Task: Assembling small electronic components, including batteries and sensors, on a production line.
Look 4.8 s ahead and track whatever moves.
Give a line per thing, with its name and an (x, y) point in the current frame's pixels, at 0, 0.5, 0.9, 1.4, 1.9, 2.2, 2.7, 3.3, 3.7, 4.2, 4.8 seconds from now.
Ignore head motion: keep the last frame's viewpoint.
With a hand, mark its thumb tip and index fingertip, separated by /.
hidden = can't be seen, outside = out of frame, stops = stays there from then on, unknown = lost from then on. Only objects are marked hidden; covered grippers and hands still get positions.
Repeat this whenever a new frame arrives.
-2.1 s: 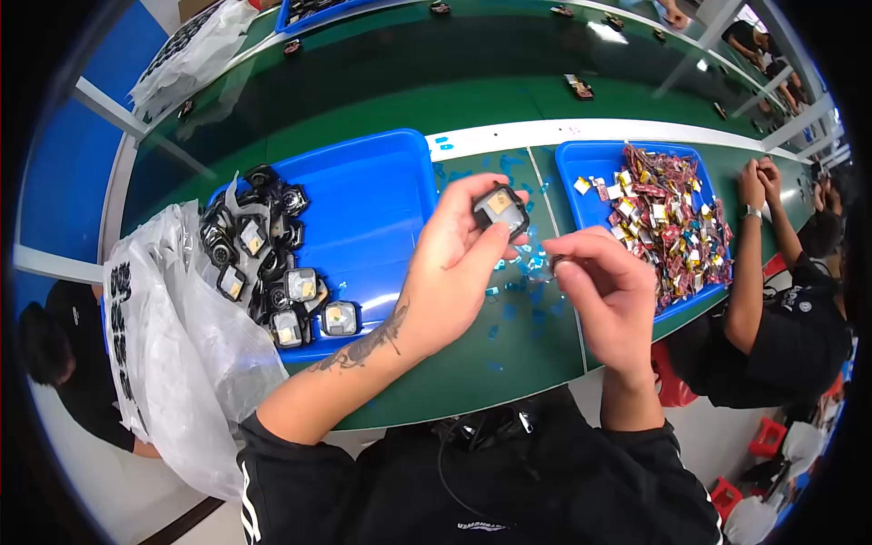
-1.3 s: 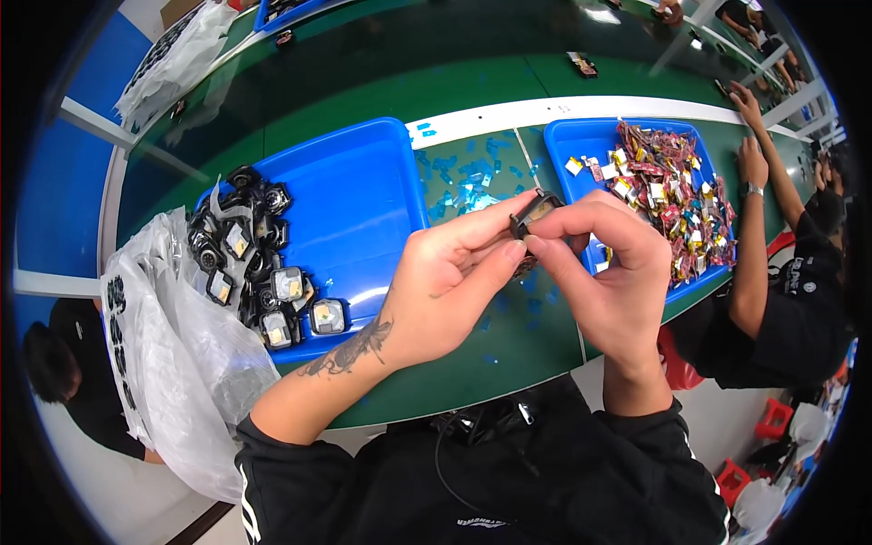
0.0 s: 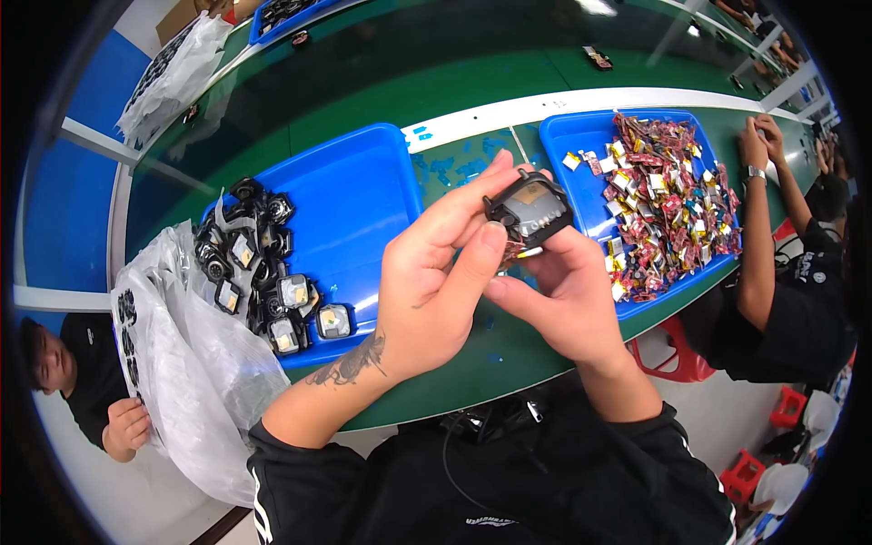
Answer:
black square watch case: (530, 210) (524, 226) (528, 246) (521, 252) (530, 243) (532, 232) (524, 166) (495, 74) (508, 75) stops
red circuit board with battery: (519, 252) (530, 279) (533, 290) (537, 260) (536, 247) (523, 244) (516, 166) (488, 71) (503, 70) stops
black square watch case: (294, 292) (294, 292) (294, 292) (294, 292) (294, 292) (294, 292) (294, 292) (294, 292) (297, 290) (381, 176) (410, 202)
left hand: (498, 231)/(508, 165) (498, 266)/(539, 224) (509, 280)/(528, 256) (525, 280)/(514, 273) (523, 273)/(537, 208) (524, 264)/(514, 192) (497, 221)/(459, 126) unknown
right hand: (491, 283)/(506, 245) (554, 278)/(556, 273) (552, 278)/(551, 262) (552, 276)/(562, 239) (546, 258)/(581, 212) (543, 254)/(576, 199) (533, 173)/(528, 112) (499, 67)/(506, 45) (317, 282)/(321, 262) (408, 193)/(425, 184) (596, 161)/(603, 148)

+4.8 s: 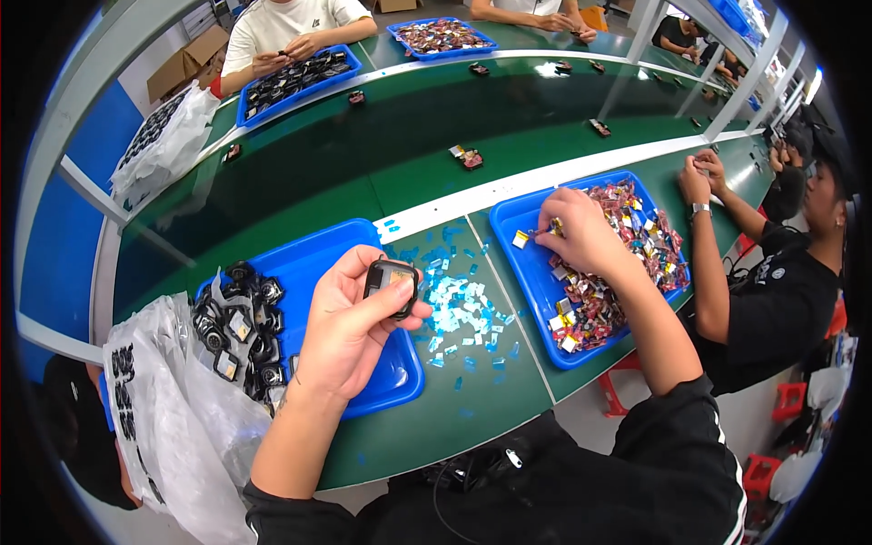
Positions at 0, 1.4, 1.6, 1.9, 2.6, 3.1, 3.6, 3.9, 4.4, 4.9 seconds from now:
black square watch case: (391, 287) (412, 295) (421, 300) (466, 315) (465, 326) (462, 349) (454, 347) (446, 331) (451, 333) (418, 293)
red circuit board with battery: (555, 228) (560, 258) (558, 260) (536, 317) (523, 327) (534, 331) (555, 313) (504, 331) (504, 316) (498, 325)
left hand: (404, 281)/(394, 259) (437, 290)/(443, 269) (457, 321)/(469, 301) (503, 357)/(503, 330) (493, 346)/(494, 330) (469, 352)/(488, 335) (464, 348)/(480, 330) (496, 345)/(493, 333) (496, 338)/(493, 327) (425, 275)/(444, 252)
right hand: (544, 234)/(549, 221) (562, 255)/(566, 248) (571, 266)/(573, 254) (534, 338)/(522, 318) (527, 345)/(512, 307) (531, 349)/(522, 307) (555, 321)/(547, 278) (550, 304)/(545, 271) (499, 329)/(495, 300) (503, 322)/(492, 300)

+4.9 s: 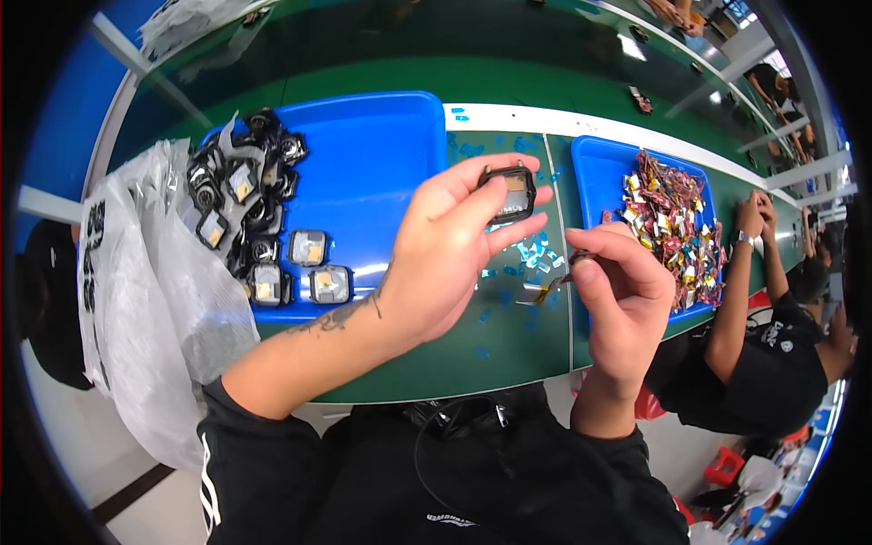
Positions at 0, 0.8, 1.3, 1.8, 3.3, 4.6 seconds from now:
black square watch case: (507, 195) (571, 203) (585, 222) (578, 210) (578, 227) (512, 78)
red circuit board with battery: (570, 268) (558, 256) (564, 265) (559, 265) (591, 228) (507, 73)
left hand: (505, 179)/(528, 161) (547, 236)/(563, 189) (548, 247)/(573, 201) (537, 223)/(554, 182) (543, 262)/(562, 202) (314, 257)/(323, 228)
right hand: (574, 267)/(573, 237) (563, 235)/(570, 226) (567, 246)/(590, 248) (566, 229)/(604, 190) (566, 255)/(602, 223) (511, 81)/(529, 64)

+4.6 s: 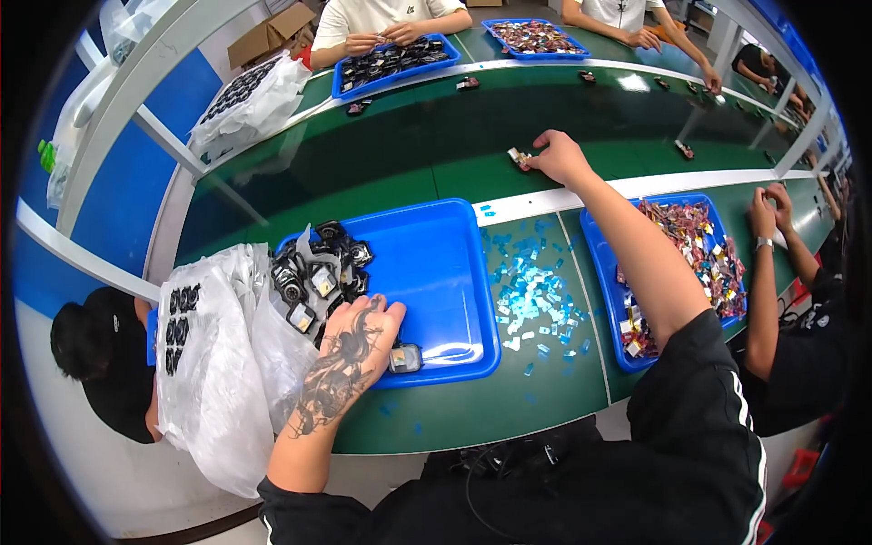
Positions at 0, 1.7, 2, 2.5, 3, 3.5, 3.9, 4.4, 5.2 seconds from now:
black square watch case: (526, 162) (566, 164) stops
red circuit board with battery: (520, 158) (563, 160) stops
black square watch case: hidden (563, 302) (556, 295) (545, 276) (538, 274) (546, 288) (552, 260) (558, 271) (569, 274)
red circuit board with battery: hidden (590, 291) (581, 303) (573, 306) (564, 312) (567, 319) (562, 291) (559, 310) (569, 317)
left hand: (385, 334)/(390, 310) (559, 308)/(586, 304) (564, 318)/(575, 309) (558, 313)/(563, 302) (566, 310)/(566, 301) (562, 317)/(573, 307) (549, 286)/(552, 230) (551, 294)/(556, 245) (555, 304)/(565, 257)
right hand: (526, 164)/(538, 144) (605, 284)/(602, 268) (584, 293)/(577, 279) (584, 303)/(589, 293) (586, 314)/(591, 308) (578, 317)/(576, 294) (566, 297)/(568, 276) (566, 304)/(564, 279) (572, 294)/(575, 283)

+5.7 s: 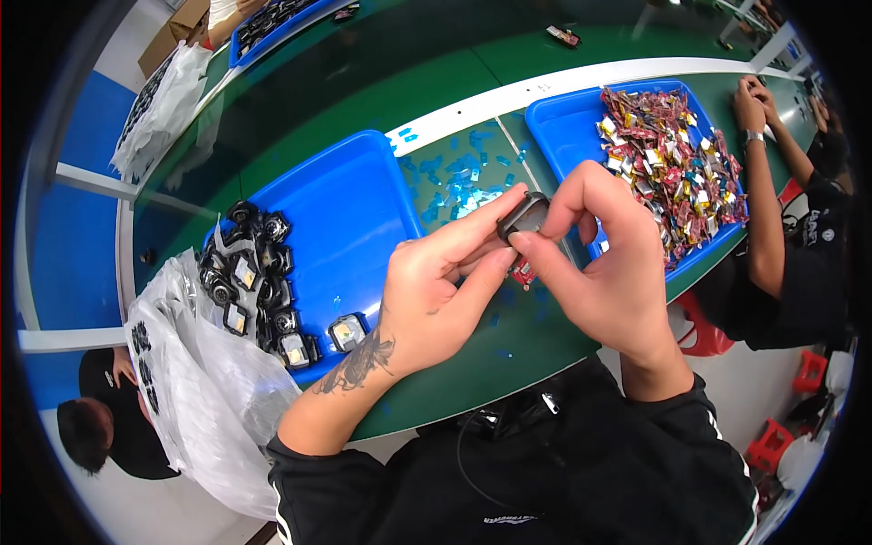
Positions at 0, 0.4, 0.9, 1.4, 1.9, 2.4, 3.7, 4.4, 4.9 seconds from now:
black square watch case: (525, 217) (554, 229) (484, 216) (474, 220) (487, 254) (485, 295) (499, 235) (485, 247) (452, 74)
red circuit board with battery: (523, 271) (555, 276) (512, 250) (499, 278) (517, 271) (525, 289) (514, 249) (494, 263) (444, 75)
left hand: (503, 258)/(513, 188) (504, 262)/(525, 202) (488, 238)/(492, 163) (490, 246)/(517, 200) (513, 275)/(526, 249) (520, 296)/(519, 283) (515, 262)/(530, 211) (512, 257)/(498, 190) (345, 303)/(331, 281)
right hand: (528, 240)/(553, 237) (533, 242)/(574, 209) (539, 280)/(550, 254) (545, 250)/(542, 225) (555, 265)/(542, 251) (560, 265)/(566, 253) (531, 254)/(568, 221) (527, 252)/(547, 211) (472, 78)/(478, 58)

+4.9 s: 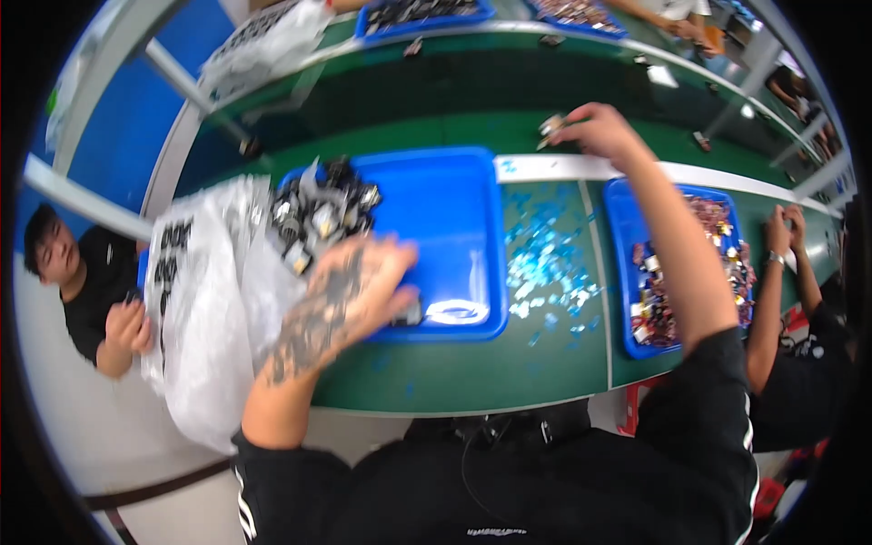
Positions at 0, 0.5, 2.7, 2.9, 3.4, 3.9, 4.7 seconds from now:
black square watch case: (556, 131) (606, 131) stops
red circuit board with battery: (550, 129) (606, 129) stops
black square watch case: (405, 311) (489, 230) (557, 243) (548, 246) (549, 243) (547, 247) (554, 243)
red circuit board with battery: hidden hidden (597, 273) (587, 276) (582, 274) (573, 275) (589, 287)
left hand: (410, 283)/(407, 259) (485, 232)/(492, 215) (575, 289)/(584, 266) (573, 291)/(573, 277) (567, 283)/(572, 266) (566, 286)/(566, 274) (573, 292)/(573, 280)
right hand: (563, 139)/(572, 123) (547, 170)/(543, 169) (601, 279)/(602, 269) (601, 270)/(599, 263) (584, 252)/(580, 265) (587, 270)/(586, 267) (601, 275)/(595, 284)

